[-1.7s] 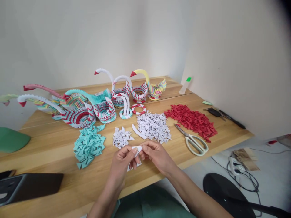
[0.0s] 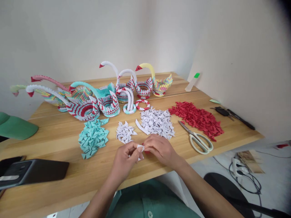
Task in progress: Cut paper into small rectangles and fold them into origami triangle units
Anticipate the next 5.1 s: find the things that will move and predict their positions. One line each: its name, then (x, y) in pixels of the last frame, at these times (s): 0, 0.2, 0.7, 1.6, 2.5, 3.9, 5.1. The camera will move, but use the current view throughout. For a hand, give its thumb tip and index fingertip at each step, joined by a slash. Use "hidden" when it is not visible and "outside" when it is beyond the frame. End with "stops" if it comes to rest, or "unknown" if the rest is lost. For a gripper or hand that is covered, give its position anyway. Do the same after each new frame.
left hand: (143, 148)/(142, 156) (140, 149)/(144, 153) (141, 148)/(142, 154) (142, 156)/(142, 156) (142, 151)/(141, 160) (142, 152)/(142, 158) (139, 153)/(142, 156)
right hand: (146, 147)/(144, 152) (145, 144)/(144, 149) (144, 145)/(143, 145) (143, 146)/(147, 152) (143, 146)/(144, 153) (144, 145)/(148, 151) (141, 144)/(148, 155)

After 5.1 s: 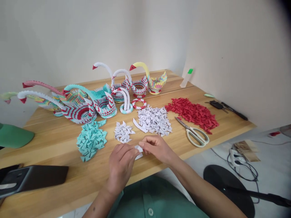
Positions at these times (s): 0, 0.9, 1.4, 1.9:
small folded white paper: (139, 148) (138, 143) (146, 150) (166, 148)
left hand: (137, 151)/(140, 154) (134, 145)/(132, 153) (138, 154)/(139, 160) (112, 175)/(112, 180)
right hand: (138, 142)/(146, 152) (142, 139)/(144, 151) (144, 148)/(146, 155) (164, 147)/(168, 154)

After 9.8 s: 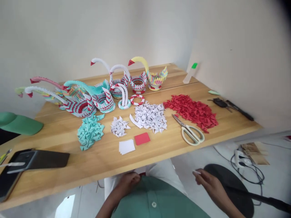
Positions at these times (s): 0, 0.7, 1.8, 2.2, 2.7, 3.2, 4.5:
small folded white paper: (196, 173) (150, 163) (137, 153) (132, 151) (130, 149) (133, 151) (132, 153)
left hand: (143, 180)/(144, 184) (145, 167)/(145, 174) (136, 155)/(137, 161) (133, 150)/(134, 157) (134, 154)/(135, 152) (130, 154)/(137, 148) (130, 155)/(133, 156)
right hand: (191, 172)/(194, 180) (148, 163)/(152, 170) (140, 152)/(136, 154) (139, 154)/(129, 149) (140, 154)/(128, 148) (137, 153)/(133, 151) (135, 155)/(132, 158)

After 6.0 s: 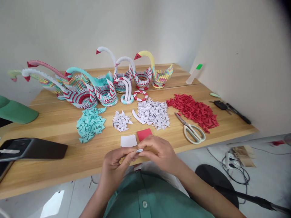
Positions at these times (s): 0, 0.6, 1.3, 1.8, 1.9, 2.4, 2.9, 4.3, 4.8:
small folded white paper: (139, 151) (138, 150) (137, 148) (138, 147) (138, 147) (135, 145) (135, 141) (135, 143) (137, 145)
left hand: (135, 152)/(139, 153) (134, 153)/(138, 154) (132, 149)/(136, 151) (132, 150)/(138, 150) (132, 149)/(137, 149) (131, 145)/(134, 148) (131, 143)/(134, 145) (133, 144)/(132, 144) (136, 145)/(135, 148)
right hand: (140, 151)/(139, 148) (140, 149)/(139, 152) (141, 146)/(138, 149) (142, 147)/(140, 148) (142, 146)/(144, 149) (139, 145)/(136, 145) (138, 141)/(137, 143) (136, 142)/(133, 144) (139, 145)/(135, 147)

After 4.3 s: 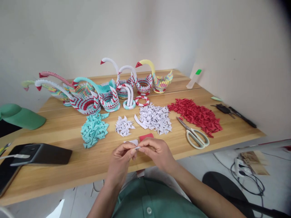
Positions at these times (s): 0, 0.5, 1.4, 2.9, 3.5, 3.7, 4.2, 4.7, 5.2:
small folded white paper: (137, 148) (140, 150) (131, 142) (129, 141) (130, 142) (131, 142) (130, 141) stops
white-handled scissors: (193, 133) (193, 133) (193, 131) (156, 158) (157, 158) (154, 156) (153, 158) (153, 159) (155, 159)
left hand: (135, 149)/(134, 149) (138, 150)/(137, 152) (130, 139)/(131, 137) (128, 137)/(132, 137) (129, 138)/(132, 138) (131, 139)/(134, 139) (129, 138)/(133, 138) (127, 137)/(130, 137) (127, 137)/(130, 137)
right hand: (138, 147)/(136, 149) (142, 150)/(137, 152) (186, 134)/(183, 133) (165, 160)/(153, 152) (165, 161)/(153, 153) (163, 160)/(151, 151) (157, 160)/(148, 151) (157, 162)/(148, 155) (159, 162)/(149, 155)

